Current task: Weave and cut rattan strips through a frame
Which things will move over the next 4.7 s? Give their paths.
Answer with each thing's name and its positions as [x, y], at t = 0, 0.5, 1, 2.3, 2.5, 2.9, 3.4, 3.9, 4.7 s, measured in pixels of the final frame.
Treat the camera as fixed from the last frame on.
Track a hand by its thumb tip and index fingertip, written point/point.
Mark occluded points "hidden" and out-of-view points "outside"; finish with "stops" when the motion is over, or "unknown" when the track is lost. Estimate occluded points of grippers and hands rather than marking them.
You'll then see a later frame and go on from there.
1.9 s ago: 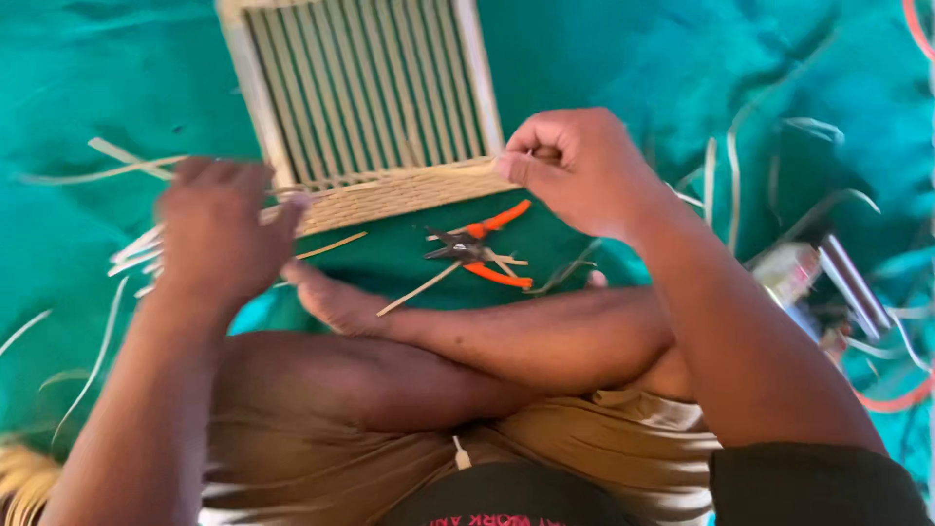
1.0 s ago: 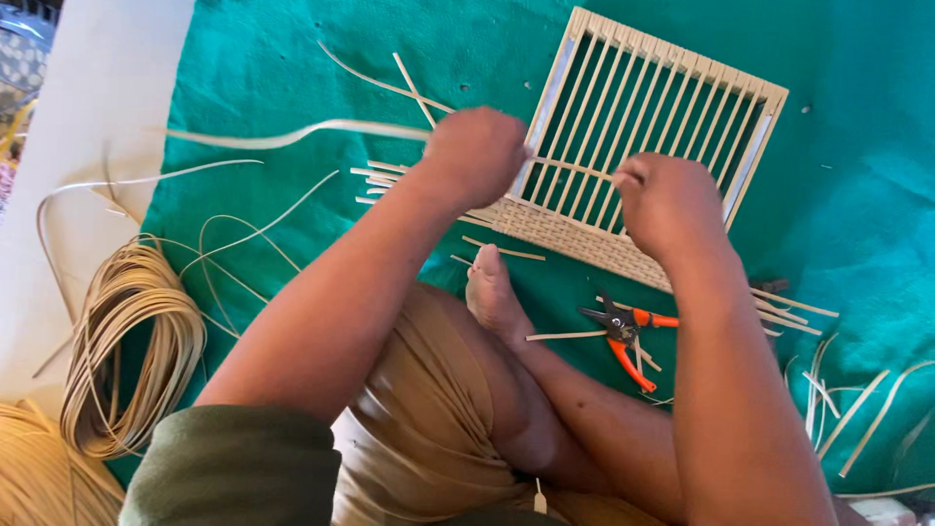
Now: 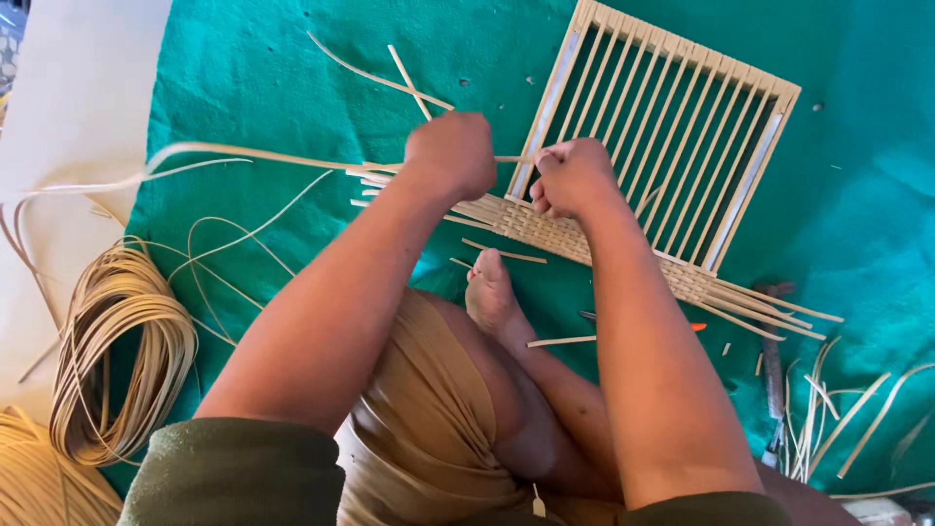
long rattan strip: [314, 161] [311, 154] [324, 152] [369, 130] [402, 130] [411, 134] [490, 161] [504, 159] [535, 167]
left hand: [473, 160]/[470, 167] [462, 152]/[461, 157] [480, 167]/[475, 169] [445, 158]/[452, 152] [468, 162]/[480, 159] [473, 163]/[486, 162] [444, 154]/[444, 149] [456, 159]/[479, 156] [506, 159]/[491, 163]
right hand: [544, 159]/[532, 167] [546, 151]/[535, 155] [551, 168]/[546, 181] [611, 165]/[624, 178] [641, 174]/[647, 176] [657, 177]/[666, 184] [669, 185]/[675, 198] [698, 199]/[697, 213] [735, 218]/[740, 229]

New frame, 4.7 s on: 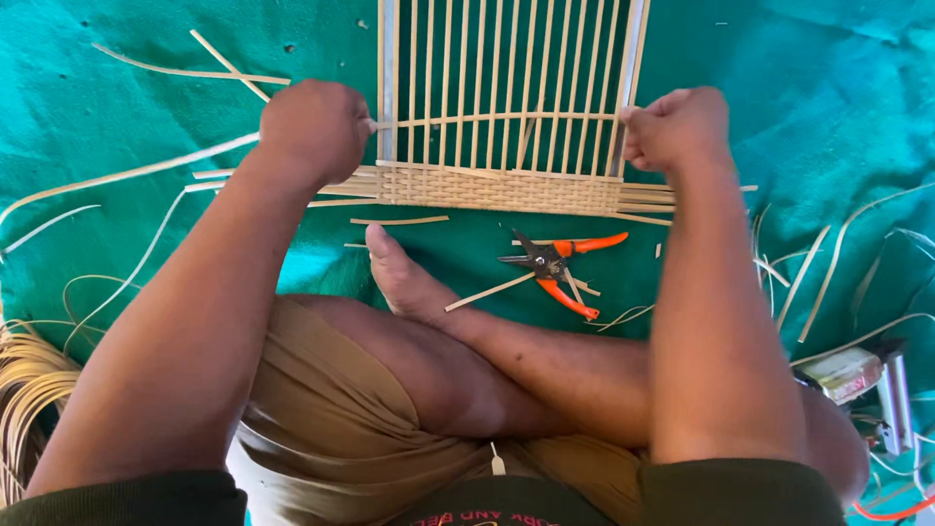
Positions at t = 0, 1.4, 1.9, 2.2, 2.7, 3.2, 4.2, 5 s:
long rattan strip: [402, 123] [489, 135] [450, 145] [452, 144] [457, 172] [442, 170] [449, 174] [444, 157]
left hand: [369, 123]/[358, 132] [383, 141]/[375, 141] [411, 163]/[384, 122] [430, 223]/[436, 143] [430, 208]/[442, 170] [531, 185]/[548, 159] [530, 199]/[543, 182] [426, 151]/[396, 144]
right hand: [624, 114]/[632, 125] [765, 158]/[791, 167] [508, 215]/[514, 106] [473, 230]/[463, 132] [474, 221]/[471, 171] [580, 228]/[583, 145] [572, 228]/[599, 168] [555, 297]/[566, 254]

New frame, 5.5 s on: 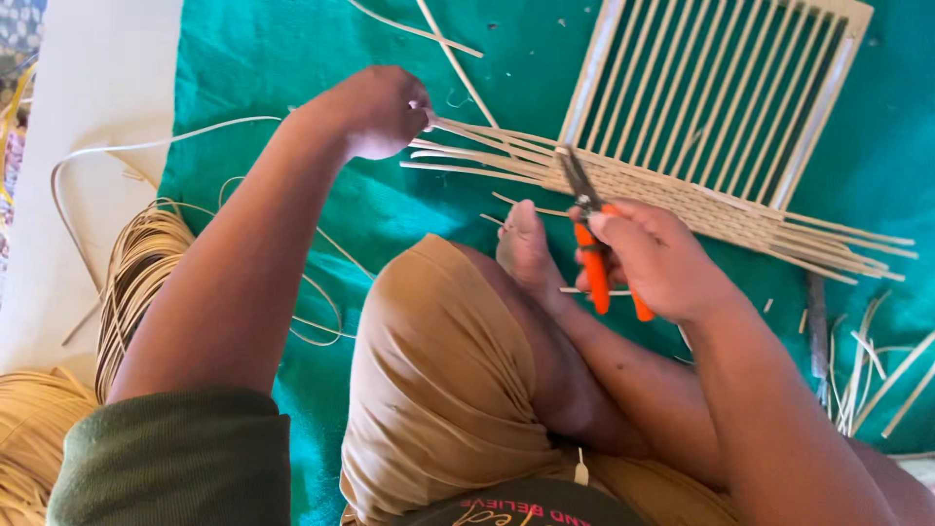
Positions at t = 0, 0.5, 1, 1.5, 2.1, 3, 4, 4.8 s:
orange-handled cutters: [592, 219] [460, 196] [452, 194] [580, 225] [608, 264] stops
long rattan strip: [562, 158] [598, 165] [596, 162] [633, 173] hidden hidden hidden hidden
long rattan strip: hidden hidden hidden hidden hidden hidden outside [682, 172]
left hand: [419, 112]/[430, 124] [388, 140]/[396, 153] [387, 137]/[397, 151] [458, 185]/[461, 191] [655, 281]/[649, 260] [830, 397]/[831, 385] outside [525, 110]/[513, 117]
right hand: [599, 219]/[569, 218] [457, 196]/[459, 220] [448, 201]/[454, 223] [565, 250]/[577, 207] [701, 282]/[702, 269] [858, 407]/[850, 402] outside [776, 212]/[772, 215]

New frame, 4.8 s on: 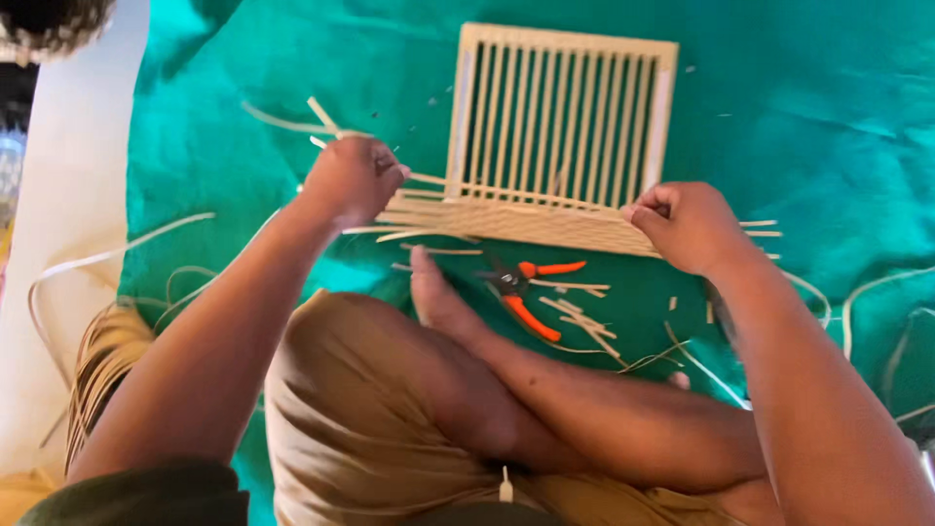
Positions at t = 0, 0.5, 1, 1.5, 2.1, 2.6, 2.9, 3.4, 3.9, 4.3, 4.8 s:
long rattan strip: [541, 197] [474, 191] [462, 165] [342, 132] [287, 181] [259, 201] [265, 234] [265, 210] [266, 174] [271, 159] [282, 155]
left hand: [395, 171]/[391, 179] [327, 171]/[326, 170] [382, 159]/[386, 163] [430, 160]/[431, 171] [440, 168]/[451, 171] [434, 167]/[441, 171] [416, 170]/[423, 171] [436, 168]/[444, 174] [417, 180]/[435, 179] [405, 180]/[415, 173] [398, 172]/[401, 172]
right hand: [632, 216]/[634, 220] [559, 197]/[562, 205] [526, 167]/[541, 180] [511, 156]/[515, 161] [487, 154]/[496, 148] [462, 153]/[472, 162] [463, 177]/[457, 175] [497, 168]/[491, 164] [469, 194]/[475, 155] [483, 160]/[478, 171] [491, 170]/[502, 182]

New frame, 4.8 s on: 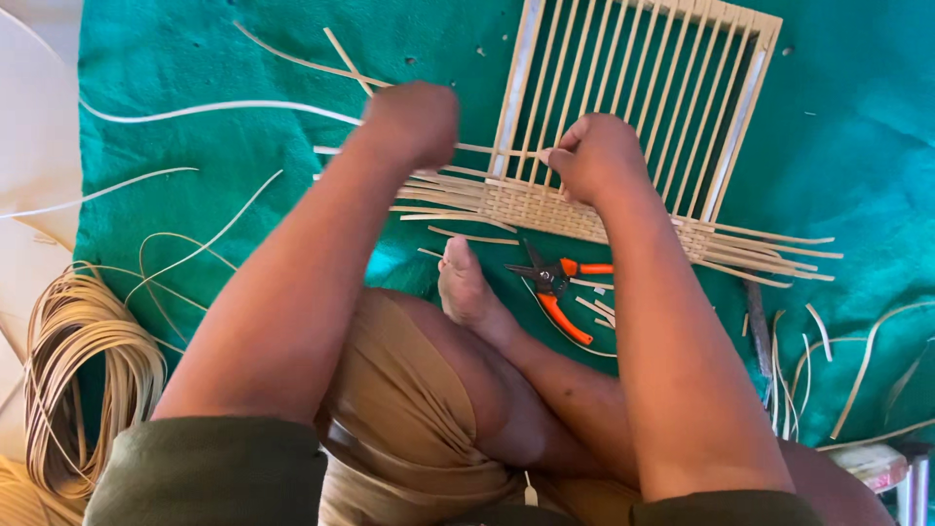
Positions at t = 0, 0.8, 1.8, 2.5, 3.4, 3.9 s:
long rattan strip: [292, 105] [334, 129] [362, 123] [378, 132] [473, 136] [483, 136]
left hand: [431, 139]/[433, 138] [451, 146]/[471, 145] [461, 135]/[455, 136] [479, 139]/[480, 140] [463, 131]/[457, 136] [470, 130]/[463, 137]
right hand: [545, 150]/[556, 166] [608, 145]/[598, 160] [646, 148]/[645, 163] [686, 155]/[686, 172] [712, 163]/[726, 171] [721, 168]/[724, 181]

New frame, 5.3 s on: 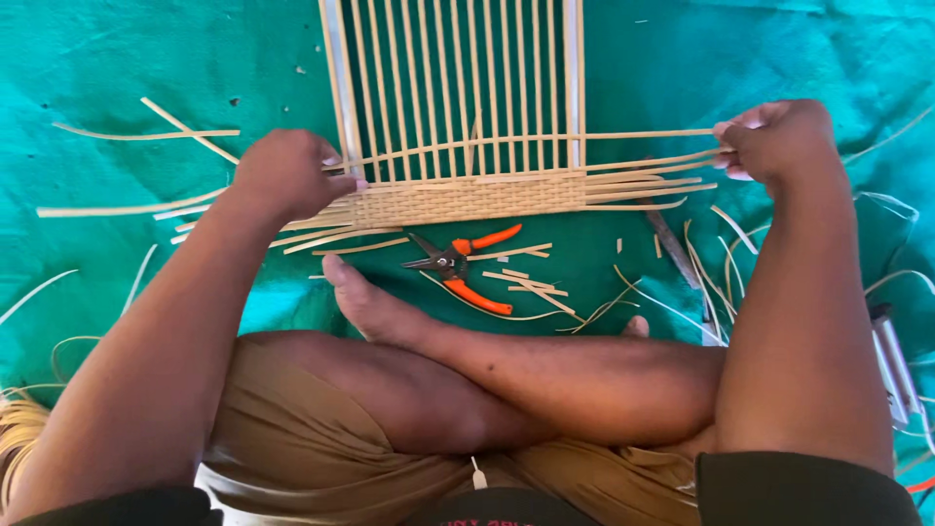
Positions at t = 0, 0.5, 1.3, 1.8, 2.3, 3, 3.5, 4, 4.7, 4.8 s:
orange-handled cutters: [451, 264] [451, 264] [451, 264] [451, 264] [456, 272] [248, 291] [315, 233] [395, 228] stops
long rattan strip: [409, 150] [433, 147] [447, 175] [398, 177] [397, 185] [315, 219] [382, 208] hidden hidden hidden
left hand: [364, 185]/[333, 164] [433, 239]/[431, 132] [431, 221]/[430, 173] [335, 168]/[346, 171] [276, 188]/[273, 184] [133, 267]/[168, 264] [200, 265]/[218, 253] [385, 233]/[381, 221] [683, 304]/[696, 290] [682, 286]/[687, 286]
right hand: [714, 130]/[726, 138] [499, 236]/[488, 110] [473, 230]/[460, 164] [473, 218]/[475, 164] [473, 311]/[473, 232] [253, 284]/[273, 315] [303, 258]/[315, 219] [460, 266]/[461, 212] [747, 304]/[744, 289] [729, 309]/[732, 299]

